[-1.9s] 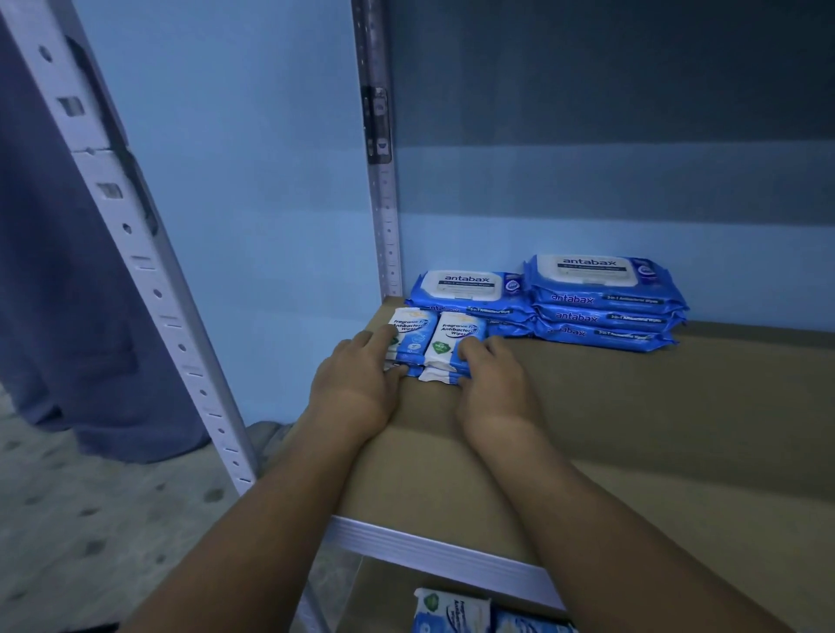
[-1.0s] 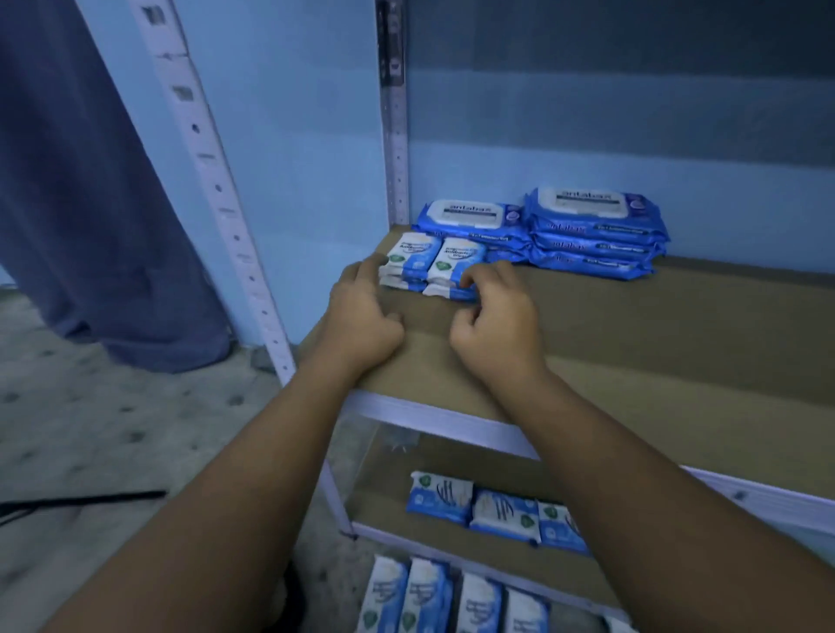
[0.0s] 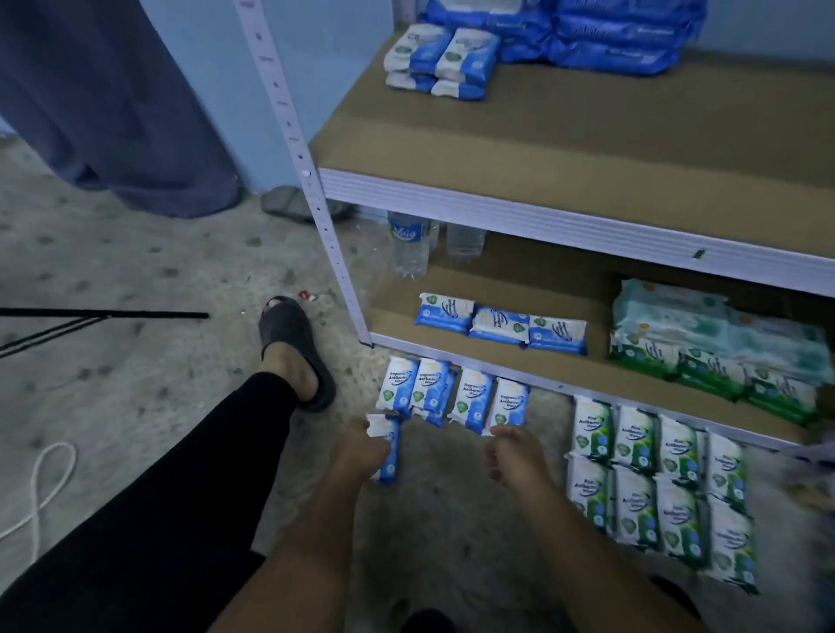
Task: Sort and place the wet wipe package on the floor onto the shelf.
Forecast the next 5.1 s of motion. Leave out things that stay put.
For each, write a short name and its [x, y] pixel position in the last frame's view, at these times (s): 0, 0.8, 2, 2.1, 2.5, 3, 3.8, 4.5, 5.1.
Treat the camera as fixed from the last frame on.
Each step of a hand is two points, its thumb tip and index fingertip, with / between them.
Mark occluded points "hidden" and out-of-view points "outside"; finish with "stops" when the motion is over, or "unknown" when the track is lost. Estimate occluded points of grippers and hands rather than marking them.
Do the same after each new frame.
stack of small blue-white wipe packs: [385, 446] [398, 447] [482, 365] [495, 337] [535, 169] [522, 155] [526, 136] [526, 63] [524, 64]
stack of small blue-white wipe packs: [508, 406] [507, 410] [573, 350] [590, 315] [621, 157] [584, 162] [590, 157] [566, 84] [567, 78]
left hand: [388, 445]/[376, 435] [400, 450]/[390, 440] [486, 353]/[453, 292] [504, 323]/[468, 256] [550, 137]/[510, 70] [512, 118]/[503, 100] [498, 172]/[527, 145] [500, 105]/[519, 80] [505, 96]/[515, 55]
right hand: [496, 447]/[486, 432] [502, 407]/[509, 413] [591, 346]/[627, 316] [616, 307]/[655, 271] [647, 121]/[695, 89] [603, 127]/[615, 114] [607, 206]/[593, 172] [572, 113]/[562, 87] [584, 112]/[585, 105]

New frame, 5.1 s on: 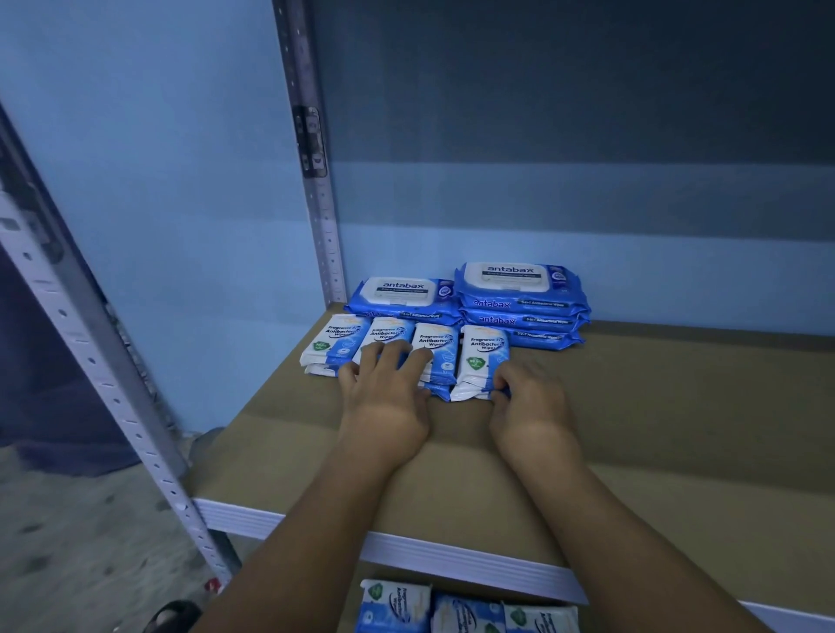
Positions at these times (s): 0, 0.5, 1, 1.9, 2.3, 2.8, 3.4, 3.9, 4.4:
stack of small blue-white wipe packs: outside outside outside outside outside outside outside outside [754, 601]
left hand: [421, 390]/[426, 354] [409, 400]/[412, 354] outside outside outside outside outside outside [624, 561]/[599, 465]
right hand: [502, 400]/[501, 398] [494, 405]/[499, 396] outside outside outside outside outside outside [754, 547]/[793, 515]

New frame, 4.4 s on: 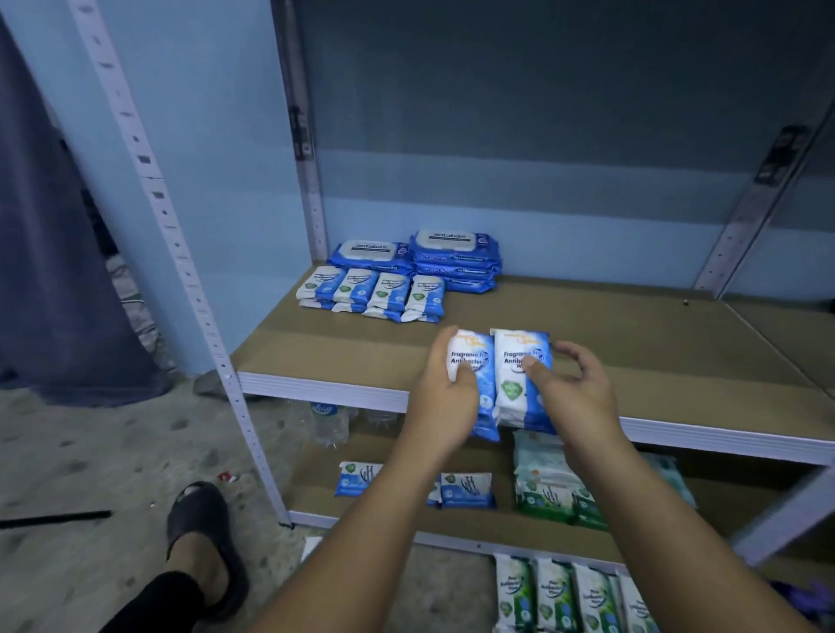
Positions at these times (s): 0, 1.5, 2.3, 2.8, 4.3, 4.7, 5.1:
stack of small blue-white wipe packs: [472, 378] [471, 330] [462, 297] [462, 297] [452, 304] stops
stack of small blue-white wipe packs: [522, 378] [512, 329] [494, 298] [493, 297] [488, 305] stops
stack of small blue-white wipe packs: [312, 547] [312, 547] [312, 547] [312, 547] [312, 547] [321, 561] [323, 565]
left hand: [463, 358]/[459, 322] [459, 360]/[475, 337] [453, 318]/[465, 296] [443, 323]/[448, 304] [312, 551]/[317, 533] [314, 558]/[309, 559] [319, 556]/[314, 556]
right hand: [524, 356]/[546, 344] [512, 374]/[505, 352] [499, 333]/[489, 303] [507, 324]/[503, 313] [406, 529]/[398, 521] [404, 474]/[400, 495] [411, 469]/[406, 489]

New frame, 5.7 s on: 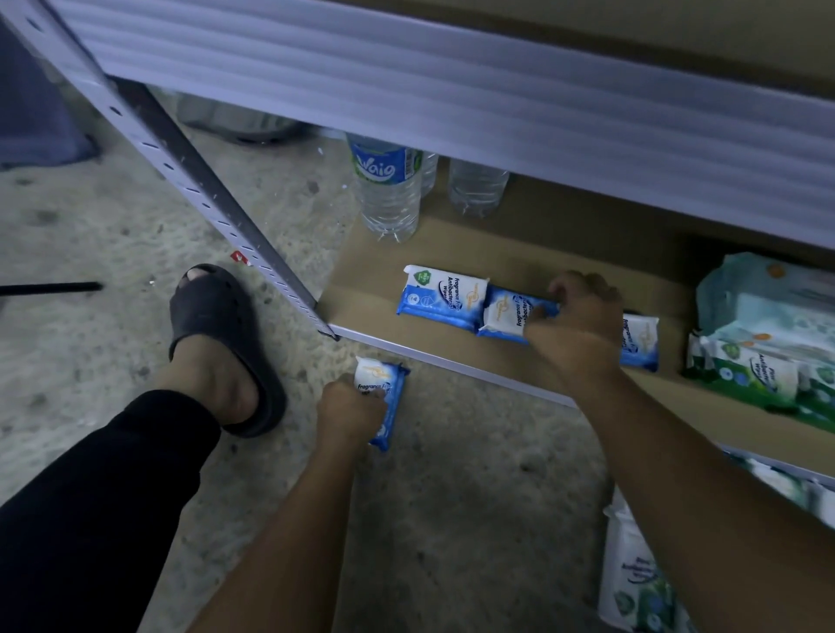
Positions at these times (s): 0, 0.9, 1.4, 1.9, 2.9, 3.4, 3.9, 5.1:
stack of small blue-white wipe packs: [378, 401] [380, 401] [382, 400] [382, 399] [415, 506] hidden outside hidden
stack of small blue-white wipe packs: [518, 317] [515, 323] [512, 319] [518, 321] [606, 526] hidden outside outside
left hand: [377, 390]/[362, 390] [377, 391]/[362, 386] [376, 390]/[363, 382] [378, 393]/[363, 384] [444, 472]/[376, 406] unknown
right hand: [538, 306]/[547, 293] [511, 311]/[547, 314] [511, 322]/[533, 300] [523, 317]/[518, 308] outside/[730, 439] unknown

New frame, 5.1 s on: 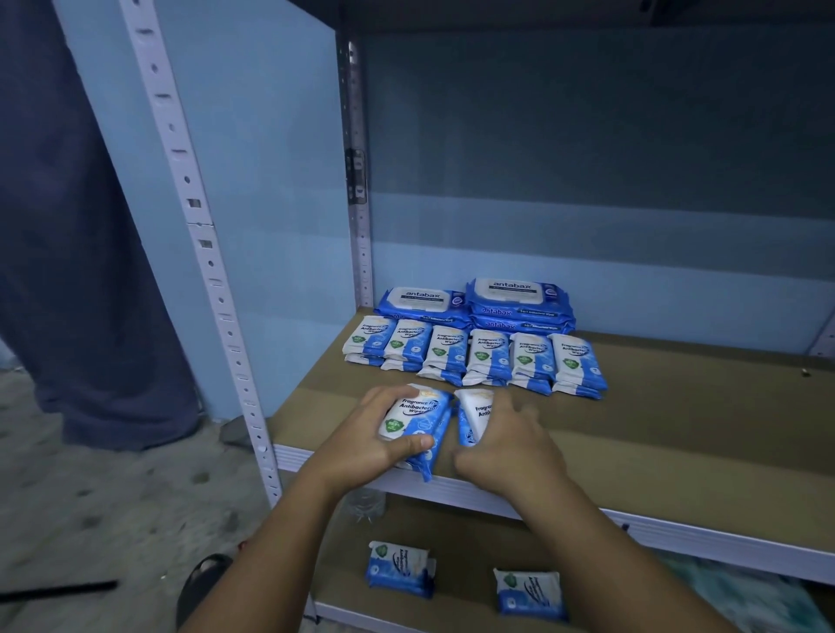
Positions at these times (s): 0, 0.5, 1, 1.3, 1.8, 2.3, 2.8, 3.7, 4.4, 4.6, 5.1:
stack of small blue-white wipe packs: [416, 423] [417, 425] [419, 426] [418, 426] [419, 424] [420, 425] [424, 429] [398, 421] [349, 380] [349, 378] [338, 384]
stack of small blue-white wipe packs: [478, 416] [511, 403] [503, 413] [506, 414] [498, 400] [520, 413] [524, 424] [448, 415] [383, 388] stops
left hand: [432, 434]/[419, 388] [431, 436]/[426, 393] [432, 436]/[428, 399] [431, 435]/[427, 399] [441, 468]/[428, 401] [428, 467]/[422, 410] [445, 481]/[432, 415] [399, 450]/[413, 410] [334, 416]/[351, 379] [342, 410]/[351, 375] [321, 469]/[330, 429]
right hand: [450, 448]/[491, 393] [527, 416]/[545, 366] [493, 434]/[526, 397] [522, 427]/[524, 390] [474, 425]/[518, 389] [518, 431]/[545, 412] [509, 458]/[524, 401] [441, 435]/[447, 402] [386, 423]/[383, 376] [389, 418]/[381, 373] [471, 541]/[448, 505]

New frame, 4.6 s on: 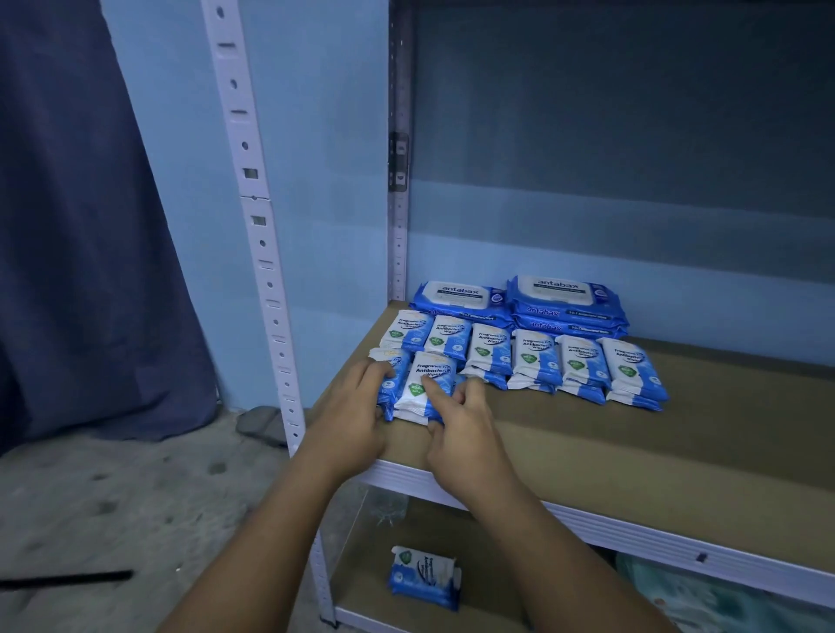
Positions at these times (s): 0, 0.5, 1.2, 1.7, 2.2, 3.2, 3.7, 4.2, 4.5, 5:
stack of small blue-white wipe packs: [425, 577] [425, 577] [425, 577] [437, 578] [440, 597] outside [526, 472] [517, 448] [516, 449] [506, 444]
stack of small blue-white wipe packs: [577, 620] [577, 620] [577, 620] [561, 609] [539, 595] outside [606, 466] [571, 454] [584, 459] [578, 454]
left hand: [382, 409]/[393, 372] [364, 474]/[375, 431] [440, 622]/[457, 599] [416, 575]/[425, 542] [431, 589]/[439, 567] outside/[481, 593] [533, 453]/[494, 416] [520, 428]/[495, 410] [519, 429]/[491, 410] [485, 502]/[507, 461]
right hand: [433, 421]/[426, 372] [533, 565]/[510, 524] outside [556, 604]/outside [532, 587]/[543, 591] outside/[617, 594] [610, 446]/[658, 430] [578, 433]/[596, 431] [584, 474]/[590, 437] [587, 505]/[584, 466]

